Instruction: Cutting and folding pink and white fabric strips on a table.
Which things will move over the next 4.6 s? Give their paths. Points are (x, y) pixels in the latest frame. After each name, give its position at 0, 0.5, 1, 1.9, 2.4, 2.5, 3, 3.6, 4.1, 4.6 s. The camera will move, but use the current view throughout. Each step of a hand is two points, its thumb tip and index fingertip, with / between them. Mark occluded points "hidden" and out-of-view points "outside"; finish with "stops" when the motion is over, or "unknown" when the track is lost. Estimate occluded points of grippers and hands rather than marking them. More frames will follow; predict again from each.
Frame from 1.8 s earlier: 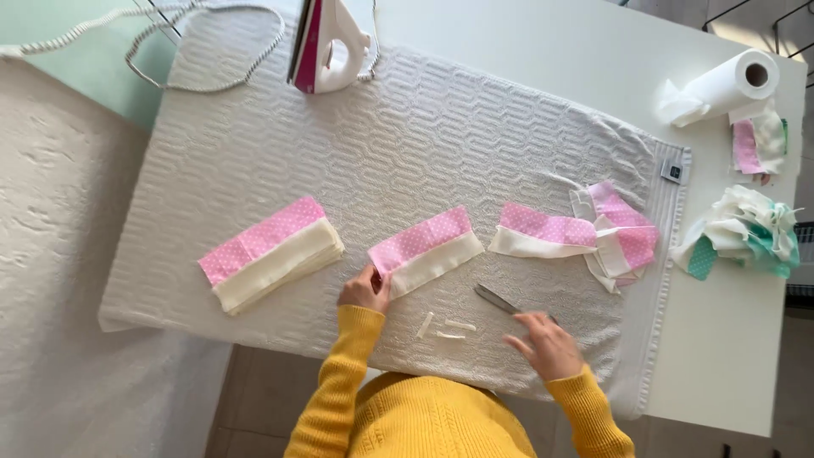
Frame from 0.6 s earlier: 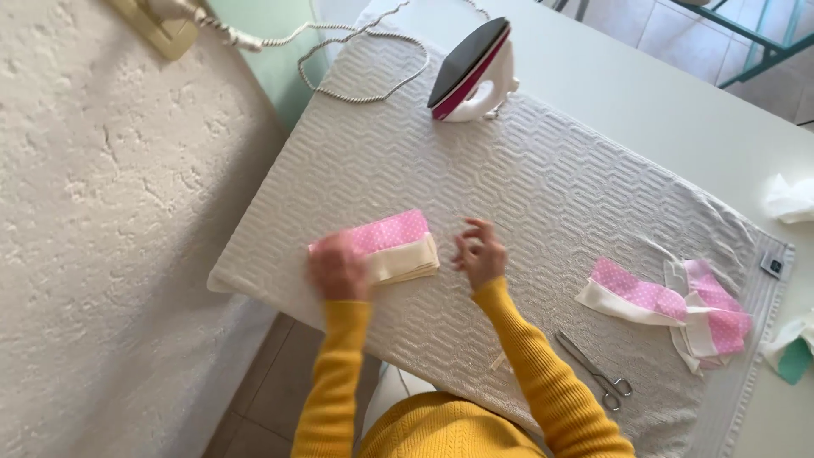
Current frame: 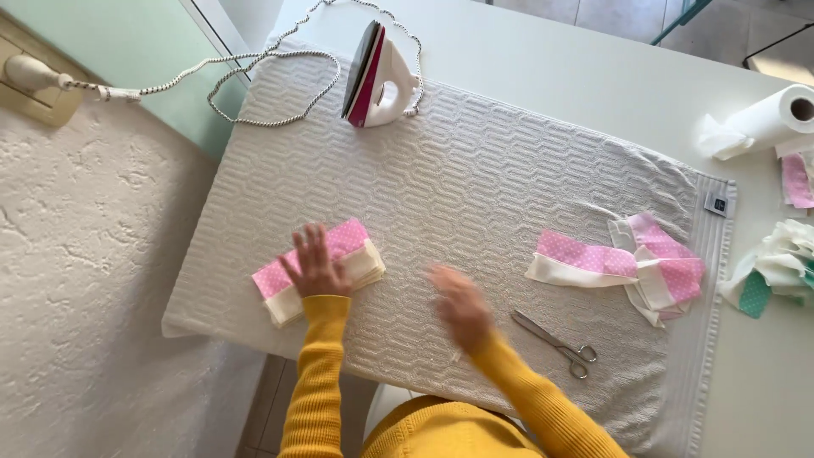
metal scissors: (558, 345) (558, 345) (558, 345) (602, 340) (635, 353) (626, 347) (579, 326) (576, 310) (568, 332) (552, 330)
pink and white fabric strip: (582, 261) (582, 261) (582, 261) (628, 262) (565, 246) (532, 252) (486, 271) (483, 271) (481, 272) (488, 265)
pink and white fabric strip: (668, 281) (668, 281) (668, 281) (668, 281) (646, 261) (615, 258) (592, 254) stops
left hand: (340, 253)/(317, 228) (281, 277)/(285, 251) (294, 285)/(278, 261) (585, 261)/(560, 244) (509, 250)/(503, 253) (485, 260)/(471, 257) (444, 286)/(435, 285) (444, 288)/(436, 287) (444, 288)/(435, 287) (446, 286)/(443, 284)
right hand: (442, 297)/(434, 279) (314, 269)/(307, 237) (364, 252)/(360, 222) (597, 359)/(601, 343) (615, 368)/(586, 354) (602, 382)/(581, 351) (554, 352)/(554, 355) (551, 335)/(553, 339) (548, 356)/(549, 362) (537, 358)/(541, 365)

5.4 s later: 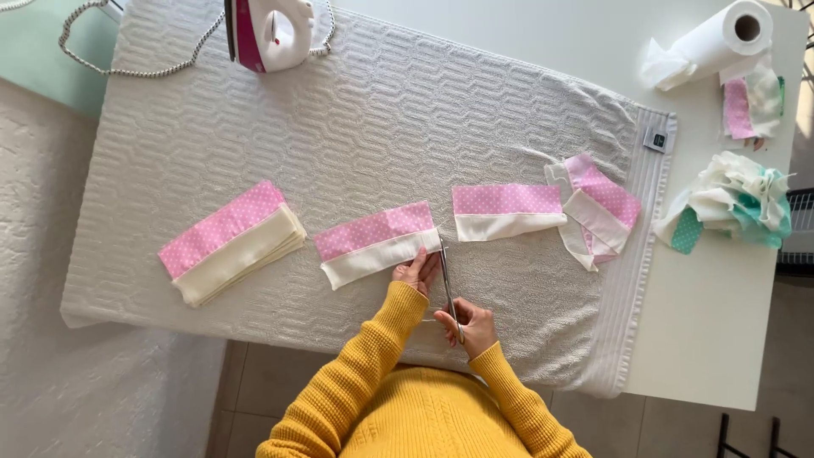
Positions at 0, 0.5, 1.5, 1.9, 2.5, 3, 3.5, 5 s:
metal scissors: (449, 293) (453, 290) (359, 338) (349, 346) (333, 313) (332, 313) (330, 309) (489, 293)
pink and white fabric strip: (378, 243) (385, 239) (374, 242) (374, 242) (375, 239) (374, 239) (373, 239) (297, 239)
left hand: (424, 249)/(427, 251) (429, 249)/(432, 251) (325, 284)/(329, 284) (322, 280)/(328, 284) (323, 282)/(329, 287) (322, 282)/(328, 287) (321, 284)/(327, 286) (238, 269)/(232, 273)
right hand: (436, 313)/(442, 317) (442, 308)/(445, 311) (363, 361)/(369, 360) (350, 370)/(364, 370) (328, 335)/(342, 338) (329, 335)/(344, 339) (327, 330)/(341, 331) (349, 238)/(348, 229)

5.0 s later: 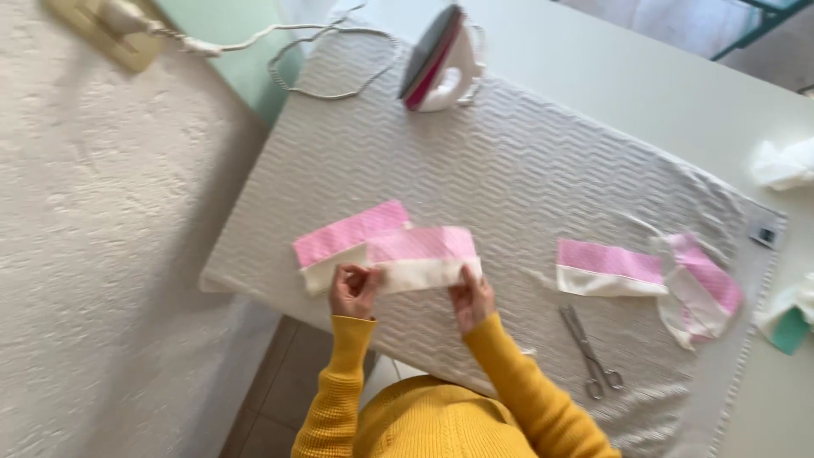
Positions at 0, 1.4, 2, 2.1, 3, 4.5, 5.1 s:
metal scissors: (589, 355) (589, 355) (589, 355) (589, 355) (589, 355) (591, 369) (551, 355)
stack of pink and white strips: (346, 240) (346, 240) (368, 241) (372, 238) (533, 204) (530, 213) (530, 213)
pink and white fabric strip: (424, 258) (363, 245) (368, 237) (371, 233) (532, 200) (530, 209) (530, 209)
pink and white fabric strip: (609, 270) (609, 270) (609, 270) (609, 270) (609, 270) (488, 284) (462, 297)
pink and white fabric strip: (702, 290) (702, 290) (702, 290) (702, 290) (702, 290) (629, 290) (598, 289)
left hand: (376, 271)/(368, 273) (358, 252)/(345, 226) (349, 251)/(331, 223) (343, 250)/(317, 223) (507, 183)/(505, 163) (472, 274)/(467, 255) (437, 324)/(429, 314)
right hand: (467, 268)/(463, 261) (343, 257)/(344, 223) (400, 224)/(423, 216) (396, 226)/(420, 219) (581, 209)/(595, 205) (580, 389)/(580, 386) (543, 374)/(545, 375)

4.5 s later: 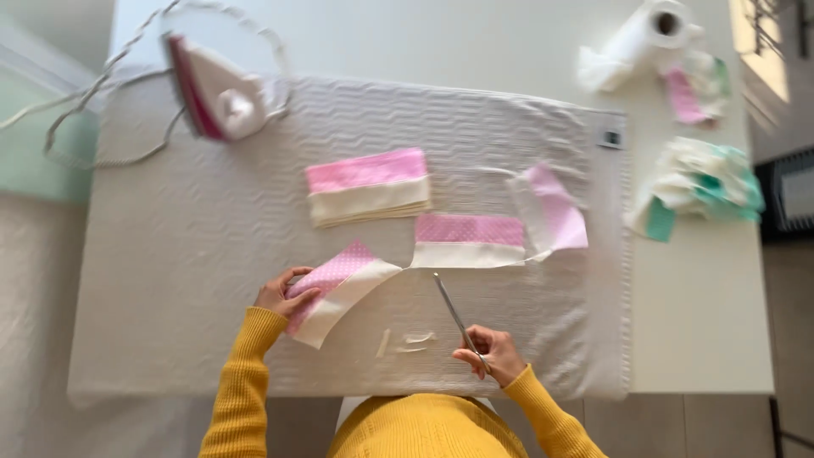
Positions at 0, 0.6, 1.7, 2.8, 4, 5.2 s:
metal scissors: (463, 328) (429, 330) (414, 339) (393, 382) (455, 325) (455, 325)
pink and white fabric strip: (341, 290) (330, 309) (326, 314) (329, 308) (311, 312) (359, 186)
pink and white fabric strip: (468, 240) (449, 250) stops
left hand: (317, 289)/(310, 270) (307, 351)/(303, 341) (311, 361)/(317, 355) (310, 370)/(317, 369) (289, 345)/(261, 340) (387, 199)/(383, 168)
right hand: (457, 353)/(461, 347) (423, 352)/(430, 350) (403, 362)/(410, 365) (391, 409)/(405, 405) (352, 284)/(361, 268) (452, 260)/(458, 248)

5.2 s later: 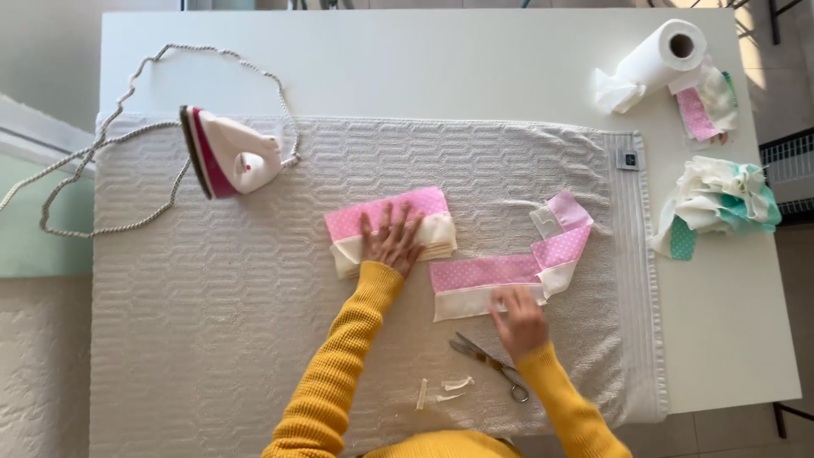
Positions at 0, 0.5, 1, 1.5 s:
metal scissors: (492, 364) (496, 365) (522, 373) (488, 342)
pink and white fabric strip: (486, 286) (497, 288) (441, 297) (390, 333)
pink and white fabric strip: (561, 258) (561, 258) (549, 244) (483, 234)
left hand: (422, 241)/(418, 209) (451, 290)/(428, 291) (414, 322)/(402, 327) (367, 371)/(363, 367)
right hand: (490, 301)/(496, 290) (515, 384)/(521, 363) (538, 401)/(518, 378) (486, 366)/(490, 364)

